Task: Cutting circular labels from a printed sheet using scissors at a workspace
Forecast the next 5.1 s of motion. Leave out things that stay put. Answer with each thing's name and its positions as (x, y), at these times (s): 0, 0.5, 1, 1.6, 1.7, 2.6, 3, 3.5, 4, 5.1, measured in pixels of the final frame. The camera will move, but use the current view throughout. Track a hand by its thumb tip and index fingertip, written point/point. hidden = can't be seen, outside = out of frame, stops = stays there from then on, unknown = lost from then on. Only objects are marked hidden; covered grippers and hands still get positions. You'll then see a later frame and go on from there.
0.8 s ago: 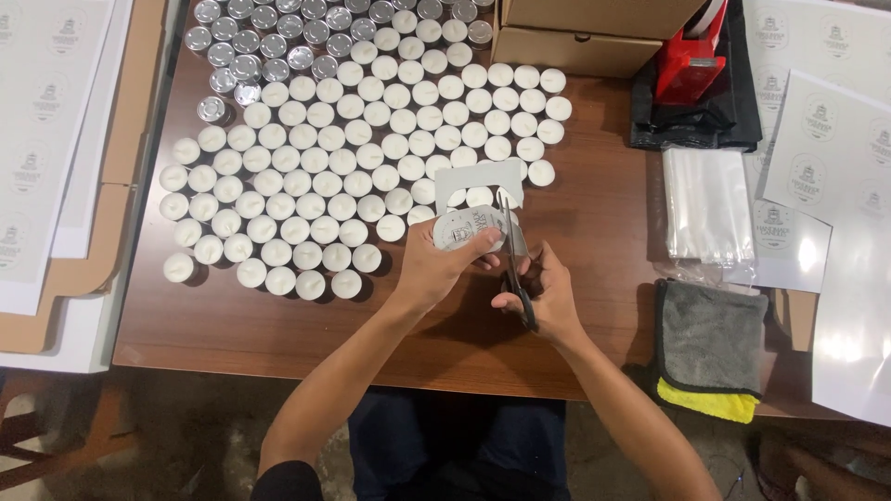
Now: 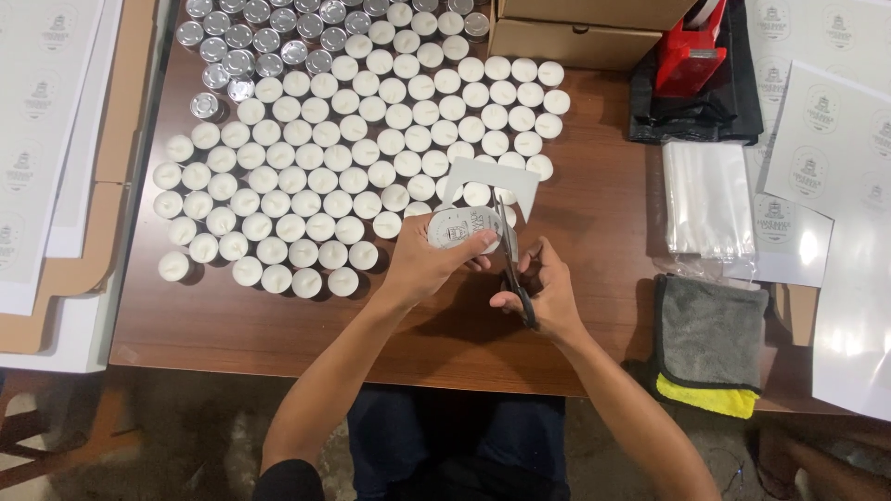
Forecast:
black-handled scissors: (512, 260) (508, 261) (507, 265) (510, 265) (518, 260) (601, 217) (624, 233) (618, 255) (614, 260) (621, 266)
oval printed label: (464, 230) (461, 231) (459, 234) (457, 240) (458, 244) (558, 229) stops
white paper offcut with oval hole: (491, 188) (490, 188) (492, 189) (478, 212) (475, 217) (479, 226) (475, 227) (472, 228) (466, 227) (680, 203)
left hand: (496, 236)/(488, 236) (491, 242)/(484, 237) (488, 248)/(482, 243) (483, 259)/(478, 251) (485, 267)/(480, 257) (482, 226)/(471, 234) (448, 205)/(449, 232) (428, 214)/(432, 239) (411, 214)/(418, 244) (400, 219)/(415, 246)
right hand: (494, 299)/(527, 268) (492, 303)/(526, 269) (490, 305)/(526, 270) (493, 303)/(527, 269) (499, 300)/(532, 264) (579, 234)/(602, 225) (607, 260)/(637, 252) (609, 289)/(639, 281) (601, 295)/(639, 271) (698, 244)/(700, 241)

